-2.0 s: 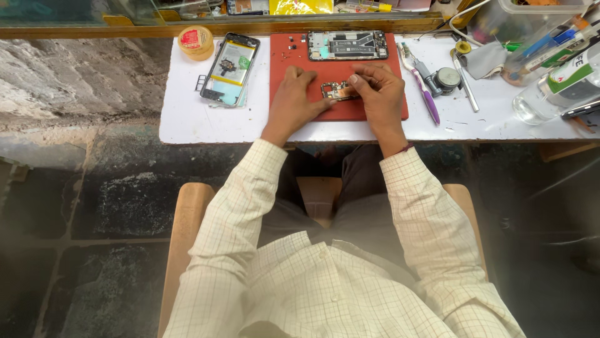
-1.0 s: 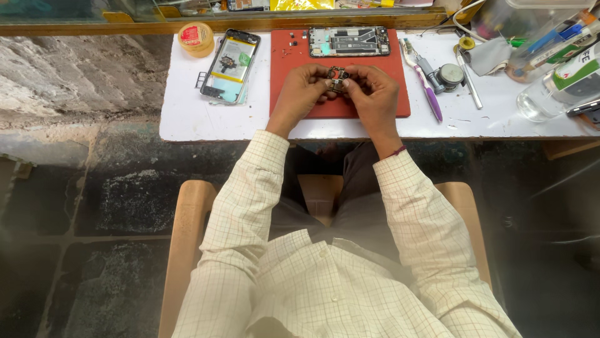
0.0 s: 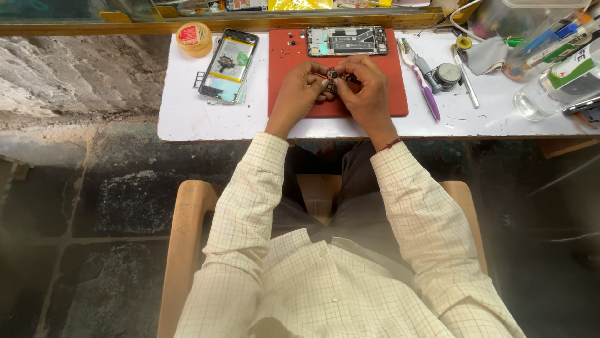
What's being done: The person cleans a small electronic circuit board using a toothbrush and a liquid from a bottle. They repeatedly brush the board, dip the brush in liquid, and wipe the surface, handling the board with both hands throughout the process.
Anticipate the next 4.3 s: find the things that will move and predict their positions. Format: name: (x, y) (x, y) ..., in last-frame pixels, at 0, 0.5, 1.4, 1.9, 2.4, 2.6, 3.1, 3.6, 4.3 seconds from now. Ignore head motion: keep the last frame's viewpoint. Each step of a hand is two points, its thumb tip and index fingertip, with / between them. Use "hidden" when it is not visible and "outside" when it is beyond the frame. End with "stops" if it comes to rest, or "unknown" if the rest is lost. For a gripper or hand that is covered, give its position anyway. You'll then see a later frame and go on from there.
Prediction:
left hand: (326, 80)/(327, 75) (326, 79)/(327, 76) (328, 69)/(326, 76) (325, 69)/(324, 76) (320, 71)/(318, 77) (316, 75)/(313, 80) (311, 82)/(311, 77) (313, 85)/(313, 76) (315, 85)/(314, 75)
right hand: (337, 79)/(337, 69) (336, 80)/(335, 72) (337, 80)/(335, 71) (336, 82)/(338, 65) (333, 89)/(336, 68) stops

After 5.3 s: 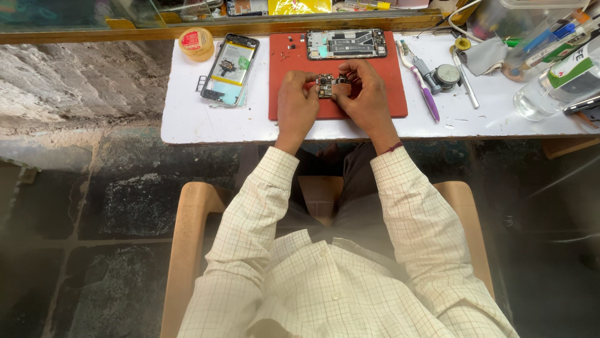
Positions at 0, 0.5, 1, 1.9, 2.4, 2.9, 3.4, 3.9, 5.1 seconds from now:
left hand: (315, 88)/(314, 78) (319, 85)/(316, 77) (313, 83)/(311, 73) (308, 81)/(312, 73) (310, 84)/(312, 71) (310, 85)/(312, 72) (312, 86)/(310, 72) (313, 85)/(307, 68) (332, 95)/(330, 85)
right hand: (331, 92)/(341, 69) (331, 92)/(342, 69) (336, 92)/(340, 74) (336, 93)/(340, 70) (337, 93)/(341, 71) (337, 92)/(341, 71) (337, 90)/(340, 74) (310, 48)/(310, 41) (370, 101)/(369, 93)

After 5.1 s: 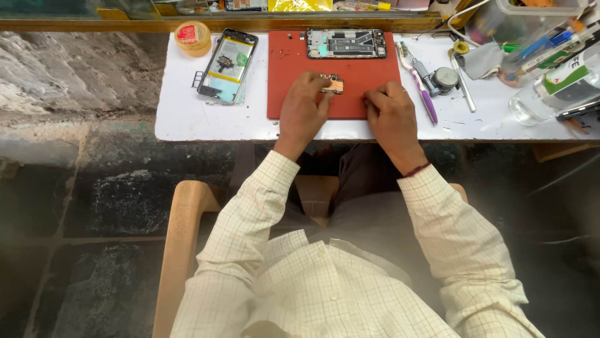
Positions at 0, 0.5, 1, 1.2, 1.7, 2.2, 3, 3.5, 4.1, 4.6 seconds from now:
small circuit board with copper shield: (328, 84) (325, 80) (325, 80) (325, 80) (325, 80) (325, 80) (325, 80) (321, 79) (328, 80) (349, 87)
purple and white toothbrush: (419, 83) (420, 80) (420, 112) (409, 122) (393, 127) (388, 123) (439, 112) (424, 114) stops
tiny black phone component: hidden (367, 94) (368, 93) (368, 93) (370, 97) (365, 94) (357, 89) (355, 92) stops
left hand: (331, 93)/(328, 82) (373, 98)/(361, 97) (366, 93)/(363, 92) (365, 94)/(362, 94) (364, 94)/(361, 95) (365, 93)/(361, 95) (354, 84)/(357, 74) (355, 93)/(355, 90) (329, 90)/(328, 72) (354, 91)/(357, 82)
right hand: (369, 99)/(368, 91) (422, 96)/(433, 86) (429, 126)/(433, 113) (418, 141)/(419, 125) (397, 148)/(398, 131) (394, 146)/(394, 129) (441, 131)/(443, 114) (429, 135)/(430, 118) stops

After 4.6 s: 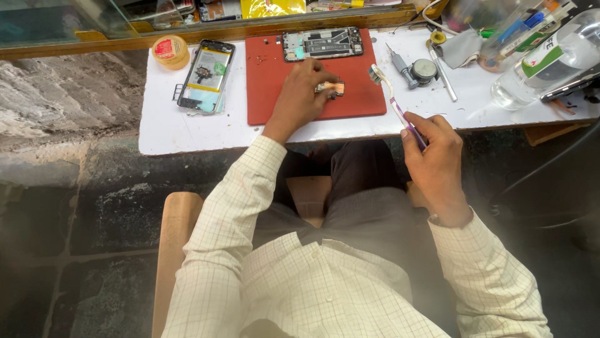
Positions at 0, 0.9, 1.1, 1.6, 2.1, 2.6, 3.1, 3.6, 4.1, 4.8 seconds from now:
purple and white toothbrush: (398, 110) (341, 133) (326, 130) (308, 135) (310, 137) (393, 68) (393, 60) (384, 45) stops
tiny black phone component: (333, 97) (295, 102) (299, 104) (297, 103) (296, 102) (294, 101) (297, 99) (306, 89) (323, 84) (349, 75)
left hand: (333, 92)/(335, 84) (288, 105)/(288, 100) (285, 113)/(292, 105) (284, 114)/(290, 104) (285, 114)/(291, 105) (289, 107)/(289, 105) (295, 100)/(290, 97) (305, 90)/(295, 89) (322, 86)/(317, 89) (315, 92)/(309, 70)
right hand: (405, 131)/(406, 113) (357, 152)/(354, 134) (339, 151)/(336, 134) (318, 160)/(318, 138) (318, 162)/(318, 143) (395, 88)/(398, 75) (381, 77)/(389, 63) (335, 87)/(333, 72) (326, 84)/(325, 74) (349, 75)/(351, 66)

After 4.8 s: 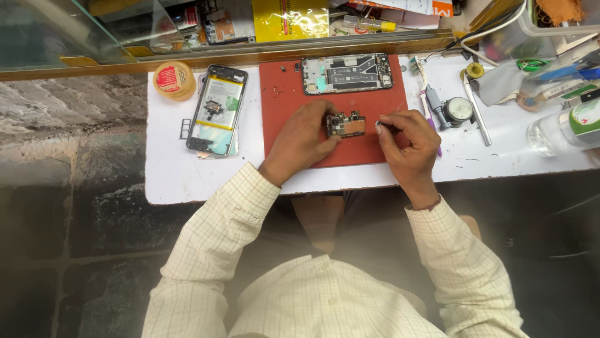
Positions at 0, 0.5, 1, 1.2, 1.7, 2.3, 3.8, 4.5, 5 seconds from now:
small circuit board with copper shield: (345, 125) (342, 134) (339, 138) (338, 136) stops
tiny black phone component: (380, 125) (373, 132) (342, 143) (340, 145) (331, 146) stops
left hand: (339, 138)/(333, 113) (326, 140)/(331, 121) (323, 142)/(330, 125) (323, 141)/(330, 123) (322, 140)/(326, 116) (323, 139)/(329, 131) stops
right hand: (380, 125)/(383, 117) (373, 134)/(377, 126) (344, 147)/(345, 137) (341, 149)/(342, 140) (338, 149)/(336, 140) stops

